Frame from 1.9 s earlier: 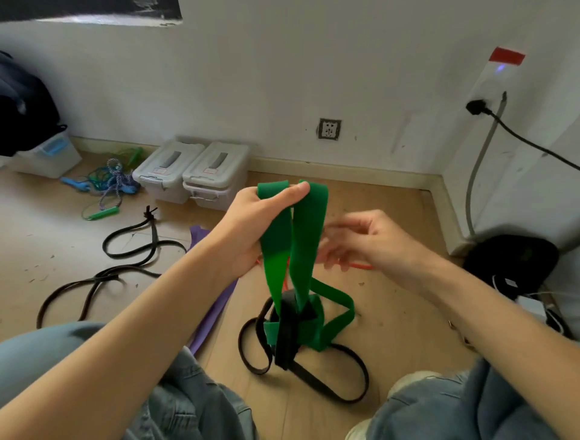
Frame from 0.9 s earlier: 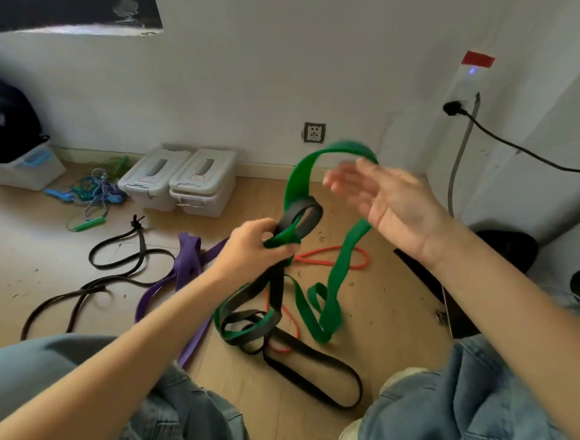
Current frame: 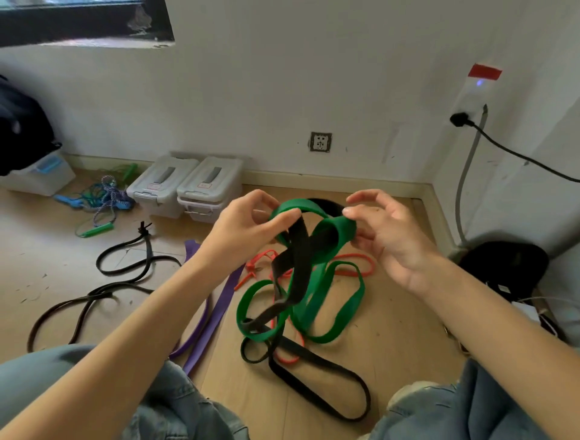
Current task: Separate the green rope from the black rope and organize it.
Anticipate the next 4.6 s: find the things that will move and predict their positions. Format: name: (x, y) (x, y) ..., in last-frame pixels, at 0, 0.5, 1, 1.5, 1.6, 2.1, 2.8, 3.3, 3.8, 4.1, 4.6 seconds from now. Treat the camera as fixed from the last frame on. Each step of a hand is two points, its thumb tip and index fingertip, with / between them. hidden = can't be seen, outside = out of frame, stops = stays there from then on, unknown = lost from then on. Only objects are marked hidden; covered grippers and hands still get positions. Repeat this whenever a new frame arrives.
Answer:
green resistance band: (322, 263) (313, 276) (332, 245) (312, 293) (291, 307) (340, 264) (323, 271) (335, 279) (286, 301) (340, 305) (274, 292)
black resistance band: (290, 295) (277, 271) (298, 281) (289, 298) (303, 307) (306, 332) (302, 362) (294, 374) (289, 370) (288, 388) (298, 362)
left hand: (301, 214)/(287, 209) (294, 187)/(310, 205) (269, 185)/(277, 207) (283, 202)/(280, 214) (285, 215)/(274, 223) (330, 266)/(333, 256) (303, 311)/(299, 299) (333, 242)/(323, 230) (293, 189)/(303, 211) (330, 247)/(334, 244) (290, 175)/(306, 193)
right hand: (340, 211)/(346, 201) (322, 217)/(312, 232) (352, 204)/(352, 199) (314, 279)/(309, 270) (323, 276)/(324, 265) (337, 217)/(346, 206) (363, 179)/(363, 180) (314, 237)/(312, 239) (342, 268)/(346, 218) (321, 250)/(329, 249) (338, 263)/(340, 192)

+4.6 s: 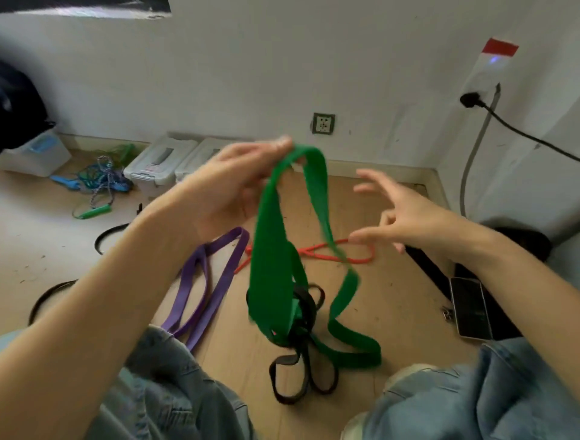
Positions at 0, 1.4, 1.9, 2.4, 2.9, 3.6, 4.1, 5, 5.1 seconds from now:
green resistance band: (276, 272) (280, 256) (303, 271) (314, 297) (303, 277) (323, 276) (300, 340) (301, 323) (293, 323)
black resistance band: (301, 343) (275, 342) (277, 348) (314, 355) (279, 334) (312, 358) (293, 380) (293, 380) (286, 377)
left hand: (294, 148)/(312, 168) (287, 214)/(284, 218) (322, 234)/(336, 237) (299, 211)/(304, 210) (294, 154)/(311, 179) (326, 198)/(323, 213) (288, 290)/(288, 295) (286, 300)/(286, 279) (307, 307)/(309, 272)
right hand: (343, 244)/(345, 171) (361, 237)/(366, 213) (324, 196)/(317, 207) (342, 237)/(354, 260) (305, 218)/(297, 216) (350, 274)/(333, 219) (303, 300)/(303, 297) (281, 295)/(282, 292) (290, 257)/(286, 252)

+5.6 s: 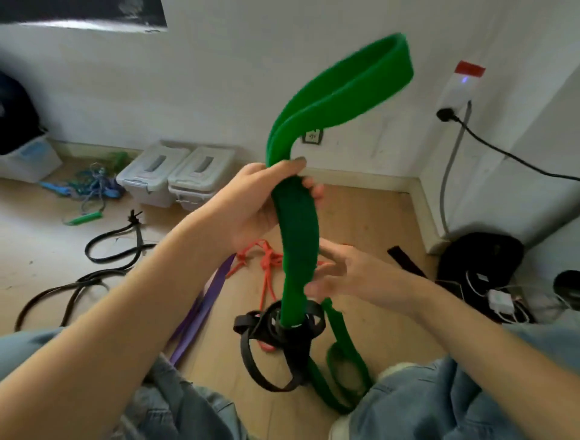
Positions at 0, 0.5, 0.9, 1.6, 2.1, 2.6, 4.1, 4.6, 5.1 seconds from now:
green resistance band: (299, 236) (312, 237) (311, 255) (302, 248) (313, 232) (327, 251) (314, 322) (311, 317) (307, 319)
black resistance band: (285, 340) (278, 360) (284, 340) (277, 359) (318, 317) (284, 296) (289, 259) (285, 263) (293, 257)
left hand: (308, 163)/(309, 172) (319, 266)/(325, 248) (321, 210)/(328, 214) (310, 268)/(314, 260) (323, 315)/(327, 273) (282, 210)/(290, 210) (290, 232)/(286, 234) (278, 211)/(284, 226) (263, 261)/(259, 246)
right hand: (300, 283)/(285, 248) (352, 146)/(339, 150) (353, 199)/(326, 237) (343, 164)/(317, 187) (338, 170)/(330, 175) (350, 220)/(342, 236) (317, 247)/(324, 233) (293, 251)/(316, 248) (348, 203)/(344, 214)

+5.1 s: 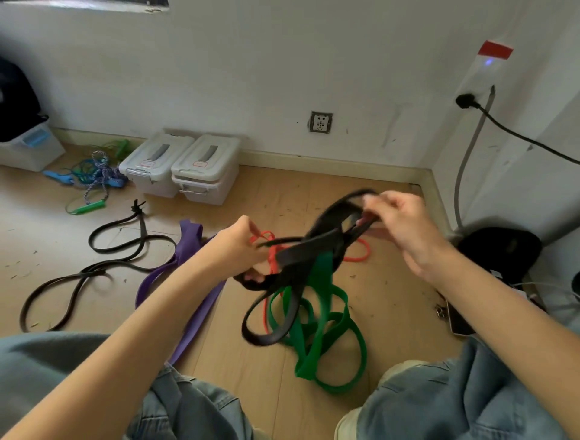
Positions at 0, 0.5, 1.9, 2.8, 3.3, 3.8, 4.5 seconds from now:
green resistance band: (319, 322) (344, 331) (315, 341) (327, 357) (327, 357) (327, 357) (308, 350)
black resistance band: (304, 254) (337, 258) (323, 253) (316, 241) (295, 271) (303, 320) (282, 267)
left hand: (271, 257)/(267, 241) (347, 277)/(344, 246) (308, 269)/(306, 220) (315, 246)/(322, 244) (298, 189)/(301, 213) (307, 232)/(331, 269) (292, 187)/(297, 204)
right hand: (363, 196)/(359, 209) (355, 179)/(332, 196) (374, 199)/(360, 200) (380, 162)/(331, 195) (332, 216)/(317, 215) (350, 229)/(328, 264) (362, 191)/(326, 214)

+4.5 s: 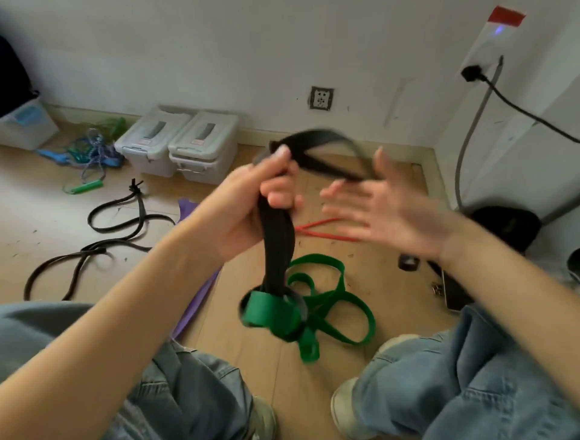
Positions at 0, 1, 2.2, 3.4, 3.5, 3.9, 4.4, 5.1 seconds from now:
green resistance band: (304, 308) (300, 265) (299, 258) (331, 218) (324, 237) (310, 238) (301, 248) (302, 206)
black resistance band: (279, 236) (278, 254) (300, 235) (297, 203) (289, 199) (306, 213) (298, 219) (280, 243)
left hand: (290, 155)/(295, 171) (293, 187)/(292, 189) (270, 173)/(278, 168) (309, 214)/(309, 186) (318, 216)/(315, 186) (281, 198)/(272, 174) (298, 210)/(285, 208) (266, 195)/(244, 186)
right hand: (361, 159)/(324, 185) (310, 243)/(311, 228) (307, 232)/(307, 206) (329, 161)/(331, 176) (310, 192)/(309, 189) (318, 196)/(324, 195) (306, 200)/(308, 198) (329, 174)/(330, 176)

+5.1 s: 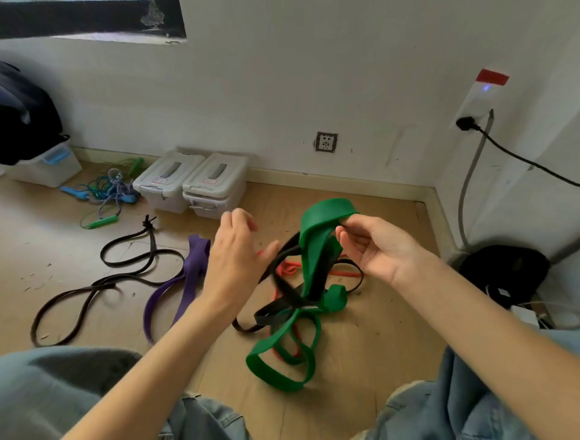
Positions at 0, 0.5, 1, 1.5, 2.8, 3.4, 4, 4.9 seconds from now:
green resistance band: (313, 254) (307, 268) (293, 261) (297, 283) (272, 304) (328, 283) (310, 271) (331, 234)
black resistance band: (290, 286) (295, 281) (290, 289) (281, 324) (304, 335) (304, 335) (276, 337) (277, 350)
left hand: (277, 239)/(257, 231) (293, 242)/(291, 232) (287, 237)/(287, 237) (281, 194)/(290, 195) (273, 193)/(291, 204) (321, 311)/(331, 307) (334, 282)/(339, 268) (281, 215)/(292, 203)
right hand: (336, 220)/(338, 223) (334, 221)/(336, 224) (315, 224)/(301, 227) (277, 289)/(274, 274) (307, 283)/(283, 256) (360, 186)/(348, 168) (322, 177)/(323, 198) (338, 158)/(345, 150)

